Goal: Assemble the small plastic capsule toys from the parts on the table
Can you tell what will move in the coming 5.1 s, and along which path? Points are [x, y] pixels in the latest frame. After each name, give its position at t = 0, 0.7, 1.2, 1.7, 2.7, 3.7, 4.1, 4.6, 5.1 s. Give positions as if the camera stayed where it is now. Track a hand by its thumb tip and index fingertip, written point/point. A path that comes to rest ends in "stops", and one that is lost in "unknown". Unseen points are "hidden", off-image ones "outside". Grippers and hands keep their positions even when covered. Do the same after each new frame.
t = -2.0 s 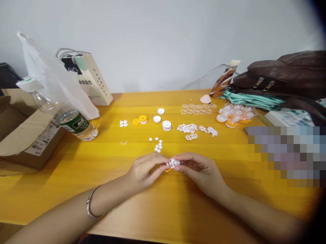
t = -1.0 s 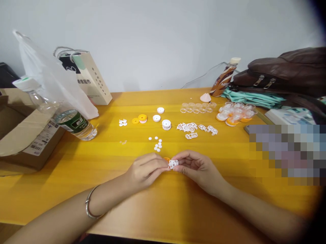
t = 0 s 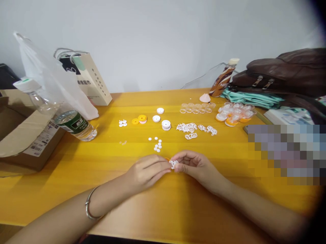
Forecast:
white printed character cutout: [174, 164] [169, 155] [169, 157] [170, 158] [170, 158] [165, 166] [166, 167] [165, 169] [174, 156]
white printed character cutout: [187, 137] [189, 137] [185, 143] [182, 149] [181, 147] [172, 150] [169, 160] [166, 168] [174, 155]
left hand: [166, 171]/[173, 168] [161, 161]/[165, 157] [162, 161]/[164, 158] [162, 162]/[165, 158] [163, 162]/[166, 159] [154, 170]/[161, 165] [156, 171]/[162, 167] [156, 174]/[161, 170] [165, 178]/[164, 156]
right hand: [175, 166]/[173, 162] [189, 139]/[187, 132] [185, 140]/[185, 143] [183, 148]/[177, 142] [181, 149]/[185, 146] [174, 160]/[169, 152] [170, 168]/[166, 162] [168, 174]/[166, 168] [176, 158]/[171, 155]

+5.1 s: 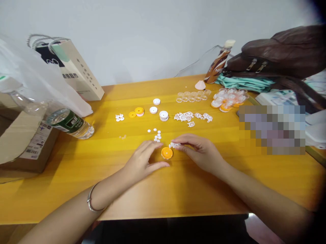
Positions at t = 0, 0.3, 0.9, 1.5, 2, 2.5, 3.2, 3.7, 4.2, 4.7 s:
white printed character cutout: [175, 145] [170, 149] [170, 150] [169, 151] [168, 152] [171, 144] [177, 137] [173, 139] [170, 146] [169, 144]
white printed character cutout: [176, 145] [170, 149] hidden hidden hidden hidden hidden hidden hidden hidden
orange round toy base: [167, 153] [168, 153] [169, 153] [168, 153] [167, 152] [170, 147] [173, 143] [171, 145] [170, 150] [172, 148]
clear plastic dome: [180, 98] [180, 98] [180, 98] [180, 98] [180, 98] [180, 98] [180, 95] [163, 133] [164, 141] [166, 142]
left hand: [167, 166]/[165, 146] [168, 160]/[168, 148] [171, 160]/[170, 149] [170, 159]/[169, 151] [169, 159]/[168, 150] [168, 163]/[167, 145] [181, 96]/[181, 93] [161, 140]/[157, 128] [165, 148]/[163, 136] [167, 149]/[164, 138]
right hand: [176, 147]/[172, 145] [173, 150]/[164, 148] [175, 149]/[168, 150] [177, 154]/[167, 158] [171, 155]/[165, 146] [170, 152]/[168, 144] [175, 152]/[174, 135] [173, 153]/[169, 140] [172, 159]/[172, 149] [173, 157]/[174, 147]

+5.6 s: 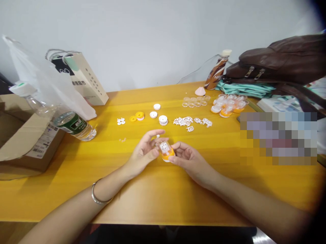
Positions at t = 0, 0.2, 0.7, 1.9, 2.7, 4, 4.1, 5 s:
left hand: [160, 151]/[163, 133] [159, 146]/[162, 130] [160, 154]/[161, 133] [156, 146]/[163, 133] [163, 153]/[166, 145] [163, 154]/[168, 148] [161, 153]/[169, 140] [167, 162]/[173, 150]
right hand: [169, 157]/[173, 152] [169, 160]/[173, 154] [171, 161]/[172, 155] [172, 158]/[171, 152] [171, 158]/[170, 154] [173, 152]/[168, 153] [175, 149]/[168, 153] [175, 153]/[167, 147]

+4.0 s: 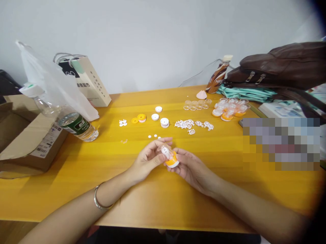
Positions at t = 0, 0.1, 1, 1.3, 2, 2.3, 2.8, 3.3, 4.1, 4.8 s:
orange round toy base: [172, 160] [174, 157] [171, 159] [171, 157] [171, 153] [171, 154] [173, 158] [169, 155] [212, 114] [209, 115]
clear plastic dome: [166, 151] [168, 149] [165, 151] [165, 148] [165, 147] [165, 149] [167, 150] [169, 151] [214, 109] [212, 110]
bunch of clear plastic domes: [197, 104] [197, 104] [197, 104] [197, 104] [197, 104] [197, 104] [197, 104] [197, 104] [197, 104] [189, 106]
left hand: [165, 156]/[170, 150] [163, 155]/[171, 142] [168, 164]/[175, 152] [169, 159]/[172, 152] [170, 156]/[171, 152] [171, 157]/[170, 151] [170, 160]/[175, 151] [170, 160]/[171, 151] [178, 194]/[186, 173] [178, 193]/[187, 173]
right hand: [175, 155]/[170, 155] [177, 151]/[169, 155] [177, 156]/[169, 149] [176, 156]/[167, 156] [173, 157]/[169, 151] [175, 154]/[175, 154] [176, 151]/[169, 152] [168, 160]/[170, 144] [208, 111]/[208, 107] unknown

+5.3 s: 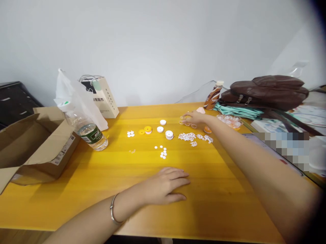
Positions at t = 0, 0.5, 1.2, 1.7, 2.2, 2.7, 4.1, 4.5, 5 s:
small white disc with peg: hidden [129, 135] [129, 134] [165, 156] [176, 176] [176, 176] [176, 176] hidden hidden
orange round toy base: [148, 128] [148, 128] [148, 128] [148, 128] [148, 128] [148, 128] [178, 172] [179, 170] [177, 180]
left hand: [187, 201]/[193, 182] [186, 202]/[192, 182] [129, 134]/[128, 133] [161, 154]/[161, 155] [167, 158]/[167, 155] [150, 130]/[147, 128] [179, 179]/[181, 166] [180, 177]/[183, 164] [177, 188]/[181, 176]
right hand: [182, 122]/[183, 118] [177, 124]/[178, 121] [182, 158]/[176, 152] [182, 167]/[177, 158] [182, 169]/[176, 159] [182, 168]/[177, 159] [181, 178]/[178, 160] [183, 182]/[177, 158] [184, 185]/[177, 158]

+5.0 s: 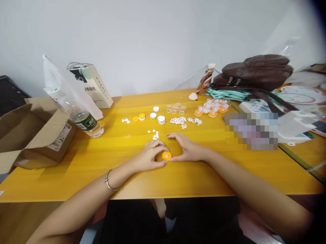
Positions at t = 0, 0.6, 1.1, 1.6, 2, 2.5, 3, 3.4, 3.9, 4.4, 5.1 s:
orange round toy base: [167, 156] [166, 167] [166, 167] [166, 167] [166, 170] [168, 179] [172, 183] stops
tiny clear plastic pin: [128, 136] [128, 136] [128, 136] [125, 135] [126, 136] [167, 169] [170, 178] [171, 178] hidden hidden hidden
left hand: [167, 162]/[171, 152] [155, 170]/[154, 152] [121, 140]/[123, 134] [122, 137]/[124, 138] [126, 140]/[129, 140] [165, 170]/[166, 171] [168, 177]/[169, 179] [169, 180]/[172, 180] [170, 181]/[173, 178] [171, 185]/[171, 175] [170, 187]/[172, 179]
right hand: [172, 160]/[168, 139] [165, 172]/[161, 156] [164, 174]/[163, 155] [166, 176]/[164, 159] [167, 176]/[164, 162] [170, 184]/[164, 171] [174, 187]/[167, 174] [174, 186]/[167, 174] [174, 187]/[167, 173] [174, 187]/[167, 173] [176, 183]/[173, 178]

